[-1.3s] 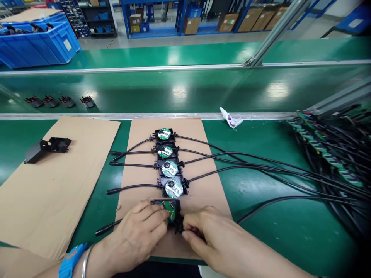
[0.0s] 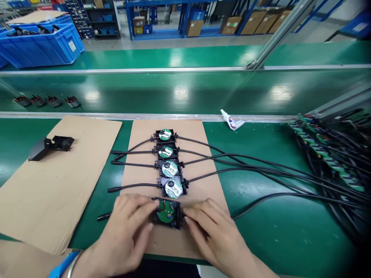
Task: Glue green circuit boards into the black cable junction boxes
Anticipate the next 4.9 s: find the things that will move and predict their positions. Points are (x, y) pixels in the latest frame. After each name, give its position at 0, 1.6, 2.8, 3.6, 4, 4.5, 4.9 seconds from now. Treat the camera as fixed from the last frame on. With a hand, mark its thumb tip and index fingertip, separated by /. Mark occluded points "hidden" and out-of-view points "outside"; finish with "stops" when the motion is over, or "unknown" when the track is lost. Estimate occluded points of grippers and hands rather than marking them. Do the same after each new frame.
left hand: (145, 221)/(160, 204) (160, 187)/(166, 188) (158, 189)/(159, 197) (150, 204)/(165, 184) (166, 196)/(169, 190) (162, 201)/(169, 204) (169, 203)/(181, 189)
right hand: (191, 220)/(182, 216) (206, 214)/(195, 213) (185, 208)/(172, 187) (182, 210)/(172, 189) (190, 207)/(179, 197) (193, 191)/(191, 200) (192, 192)/(193, 200)

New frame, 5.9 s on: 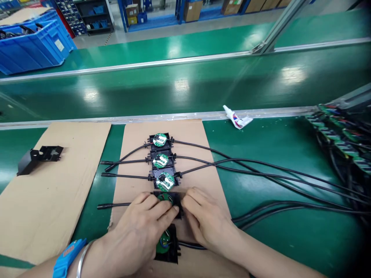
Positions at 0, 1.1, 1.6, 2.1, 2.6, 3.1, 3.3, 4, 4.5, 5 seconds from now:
black junction box with green board and cables: (168, 204) (165, 214) stops
left hand: (156, 227)/(178, 209) (143, 178)/(145, 180) (152, 176)/(149, 184) (150, 175)/(153, 176) (143, 180)/(146, 184) (144, 198)/(157, 177) (141, 193)/(159, 176) (150, 189)/(159, 177) (153, 194)/(164, 191) (152, 195)/(164, 191)
right hand: (190, 207)/(188, 218) (195, 176)/(188, 174) (192, 188)/(190, 199) (174, 187)/(165, 178) (172, 187)/(163, 178) (172, 187)/(167, 182) (173, 188)/(166, 184) (172, 185)/(170, 194) (185, 193)/(182, 190) (183, 181)/(182, 187)

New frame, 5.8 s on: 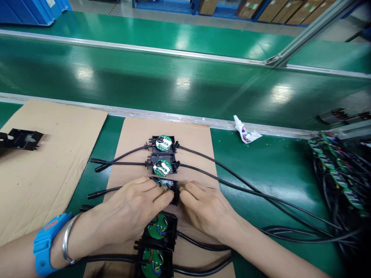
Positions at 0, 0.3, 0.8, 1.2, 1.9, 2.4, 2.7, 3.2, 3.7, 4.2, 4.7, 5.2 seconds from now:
black junction box with green board and cables: (168, 191) (167, 189) (166, 189) (166, 192) (158, 188) (163, 199) stops
left hand: (149, 210)/(172, 196) (147, 211)/(172, 198) (157, 209)/(170, 196) (155, 209)/(172, 198) (143, 186)/(146, 191) (142, 162)/(143, 163) (146, 163)/(145, 166) (149, 162)/(149, 164) (152, 160)/(147, 171) (147, 164)/(142, 170) (141, 173)/(158, 164) (152, 173)/(160, 174)
right hand: (187, 196)/(185, 206) (186, 197)/(181, 202) (186, 195)/(178, 196) (187, 195)/(182, 200) (141, 211)/(150, 212) (193, 167)/(187, 159) (199, 181)/(189, 185) (175, 173)/(166, 167) (173, 173)/(164, 166) (174, 176)/(168, 173) (174, 177)/(169, 174) (181, 177)/(178, 180)

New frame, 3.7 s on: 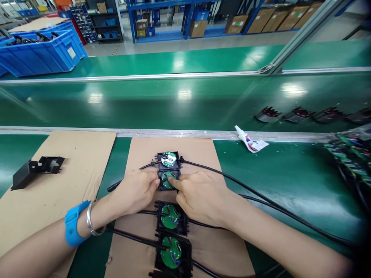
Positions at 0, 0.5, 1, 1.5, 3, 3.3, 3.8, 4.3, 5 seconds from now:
black junction box with green board and cables: (169, 180) (170, 181) (170, 183) (170, 182) (174, 181) (168, 180) (168, 181) (164, 188) (164, 188)
left hand: (158, 177)/(155, 189) (154, 182)/(150, 188) (149, 191)/(164, 181) (160, 191)/(168, 192) (159, 194)/(177, 183) (163, 208)/(184, 184) (157, 200)/(176, 177) (146, 171)/(151, 159) (155, 162)/(155, 167)
right hand: (180, 190)/(171, 183) (181, 193)/(175, 190) (181, 194)/(177, 191) (188, 194)/(186, 197) (189, 181)/(186, 183) (188, 180)/(182, 183) (186, 182)/(184, 187) (188, 169)/(184, 165) (189, 160)/(193, 168)

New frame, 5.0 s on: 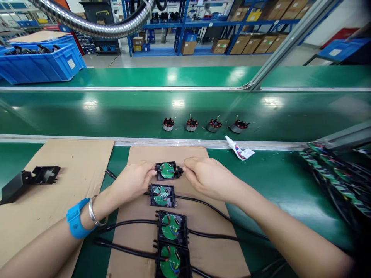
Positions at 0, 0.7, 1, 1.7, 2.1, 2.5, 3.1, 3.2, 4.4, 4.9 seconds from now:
black junction box with green board and cables: (167, 171) (164, 168) (164, 168) (165, 172) (165, 172) (166, 173) (165, 172) (165, 172) (167, 172) (160, 174)
left hand: (154, 170)/(154, 175) (152, 166)/(153, 170) (151, 167)/(152, 171) (146, 173)/(149, 176) (148, 172)/(151, 172) (159, 177)/(162, 175) (162, 181)/(166, 180) (161, 180)/(166, 181) (157, 183)/(170, 173) (145, 172)/(147, 171)
right hand: (186, 168)/(190, 176) (178, 172)/(168, 169) (177, 172)/(166, 169) (176, 178)/(166, 174) (176, 178)/(170, 177) (177, 178)/(167, 176) (182, 174)/(186, 184) (180, 175)/(184, 184) (178, 172)/(172, 172) (170, 177)/(164, 171)

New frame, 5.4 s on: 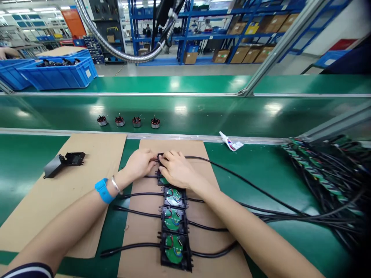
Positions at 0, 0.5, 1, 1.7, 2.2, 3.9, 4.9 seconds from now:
black junction box with green board and cables: (176, 250) (175, 244) (172, 199) (156, 112) (155, 121) (123, 124) hidden
black junction box with green board and cables: (174, 220) (178, 214) (168, 178) (156, 105) (148, 115) (123, 118) hidden
black junction box with green board and cables: (174, 198) (174, 198) (171, 174) (156, 94) (65, 111) (65, 111) hidden
black junction box with green board and cables: (165, 179) (165, 179) (174, 161) (158, 92) (59, 104) (59, 104) hidden
black junction box with green board and cables: (162, 160) (168, 161) (172, 157) (160, 89) (53, 98) (53, 98) hidden
empty black plastic housing: (64, 162) (64, 162) (64, 162) (64, 162) (64, 162) (167, 185) (172, 199)
black housing in white plastic bag: hidden hidden hidden hidden hidden (32, 191) (100, 168)
left hand: (156, 163)/(156, 163) (144, 225)/(146, 216) (146, 184)/(145, 172) (140, 110)/(139, 105) (104, 149)/(105, 140) (45, 191)/(45, 183) (101, 194)/(90, 167)
right hand: (163, 169)/(162, 162) (212, 237)/(202, 218) (221, 201)/(208, 167) (302, 37)/(279, 61) (154, 124)/(151, 119) (173, 181)/(162, 184) (90, 121)/(93, 127)

